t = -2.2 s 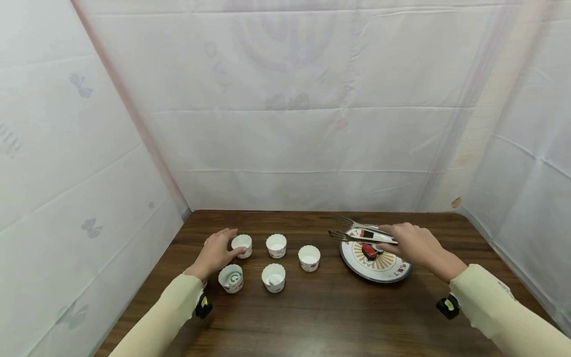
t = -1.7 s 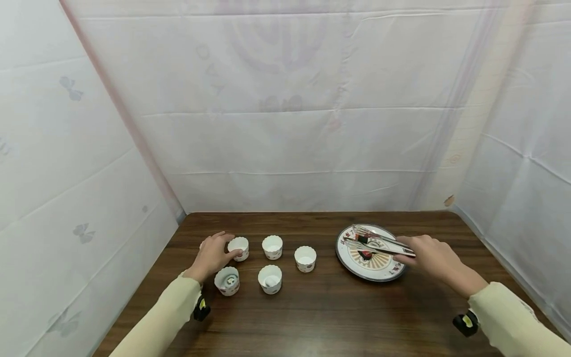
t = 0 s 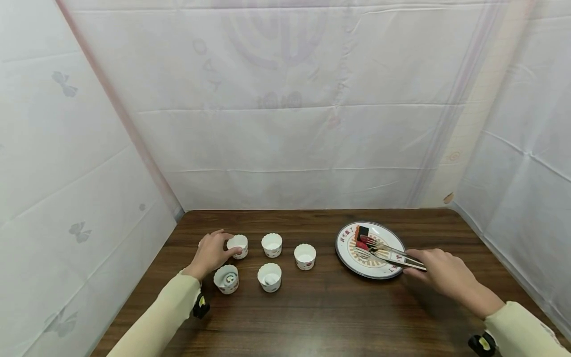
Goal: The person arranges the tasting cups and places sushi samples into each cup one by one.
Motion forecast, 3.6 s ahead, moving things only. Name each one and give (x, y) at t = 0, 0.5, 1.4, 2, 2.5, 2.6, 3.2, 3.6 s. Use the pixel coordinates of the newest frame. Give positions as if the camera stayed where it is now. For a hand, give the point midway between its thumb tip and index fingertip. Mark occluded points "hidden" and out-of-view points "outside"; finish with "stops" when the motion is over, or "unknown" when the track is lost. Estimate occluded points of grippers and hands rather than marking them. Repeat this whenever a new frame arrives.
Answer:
metal tongs: (393, 256) (390, 259) (392, 259) (393, 254) (390, 243) (388, 241) (366, 227) (346, 218)
red-topped sushi piece: (363, 245) (366, 245) (365, 245) (365, 244) (361, 233) (359, 232) (340, 220) (321, 214)
right hand: (399, 265) (397, 268) (400, 267) (401, 263) (400, 249) (398, 247) (376, 232) (358, 226)

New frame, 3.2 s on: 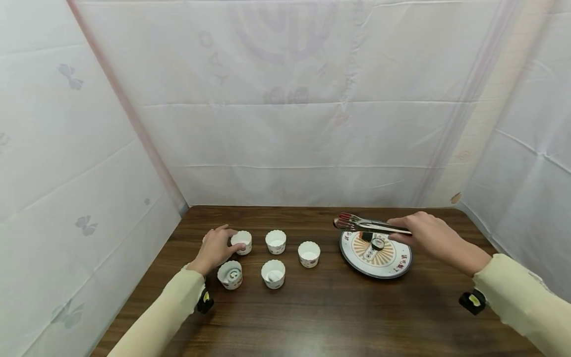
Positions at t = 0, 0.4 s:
metal tongs: (371, 226) (351, 217)
red-topped sushi piece: (345, 219) (326, 213)
right hand: (382, 232) (363, 225)

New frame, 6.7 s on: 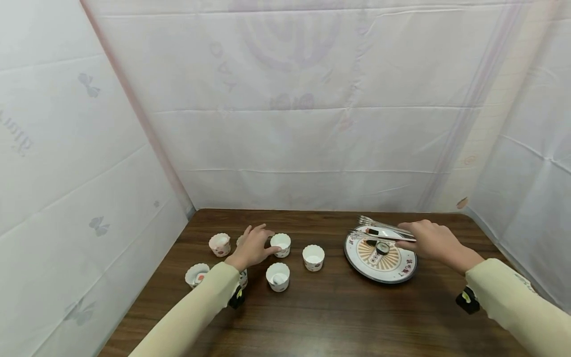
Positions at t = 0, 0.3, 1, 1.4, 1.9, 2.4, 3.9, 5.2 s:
metal tongs: hidden (396, 235) (408, 245) (411, 250) (414, 254) (415, 255) (419, 249) (379, 228)
round seaweed sushi roll with white rice: (382, 248) (382, 248) (382, 248) (382, 248) (384, 247) (384, 247) (388, 242) (353, 223)

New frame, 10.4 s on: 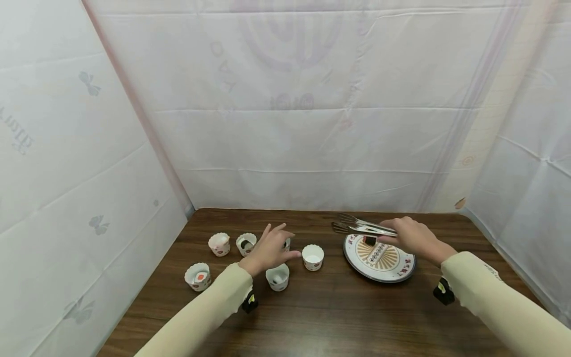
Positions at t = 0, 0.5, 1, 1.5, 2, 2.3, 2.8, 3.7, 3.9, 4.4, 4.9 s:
metal tongs: hidden (383, 230) (392, 233) (401, 238) (411, 244) (418, 250) (416, 247) stops

